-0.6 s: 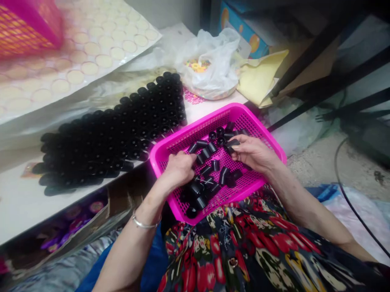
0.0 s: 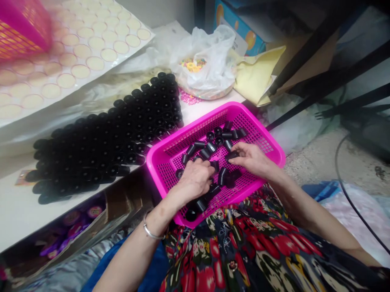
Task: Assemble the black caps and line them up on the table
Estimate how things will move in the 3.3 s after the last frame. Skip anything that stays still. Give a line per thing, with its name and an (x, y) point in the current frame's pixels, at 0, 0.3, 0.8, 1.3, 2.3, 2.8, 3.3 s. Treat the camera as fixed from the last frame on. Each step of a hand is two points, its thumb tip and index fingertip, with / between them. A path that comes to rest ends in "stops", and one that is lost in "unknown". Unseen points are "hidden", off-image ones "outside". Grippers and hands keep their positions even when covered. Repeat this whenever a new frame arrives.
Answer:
black plastic cap: (233, 155) (238, 155) (247, 150) (253, 147) (244, 158) (243, 160) (241, 158)
black plastic cap: hidden hidden hidden hidden (225, 165) (222, 164) (230, 159)
left hand: (208, 179)/(212, 177) (201, 173)/(204, 168) (215, 169)/(215, 164) (215, 175)/(217, 175) (238, 174)/(236, 160) (238, 174)/(234, 161) (239, 163)/(234, 161)
right hand: (229, 161)/(230, 155) (238, 161)/(238, 152) (248, 156)/(250, 148) (256, 153)/(256, 144) (246, 165)/(239, 154) (245, 167)/(238, 156) (237, 167)/(234, 156)

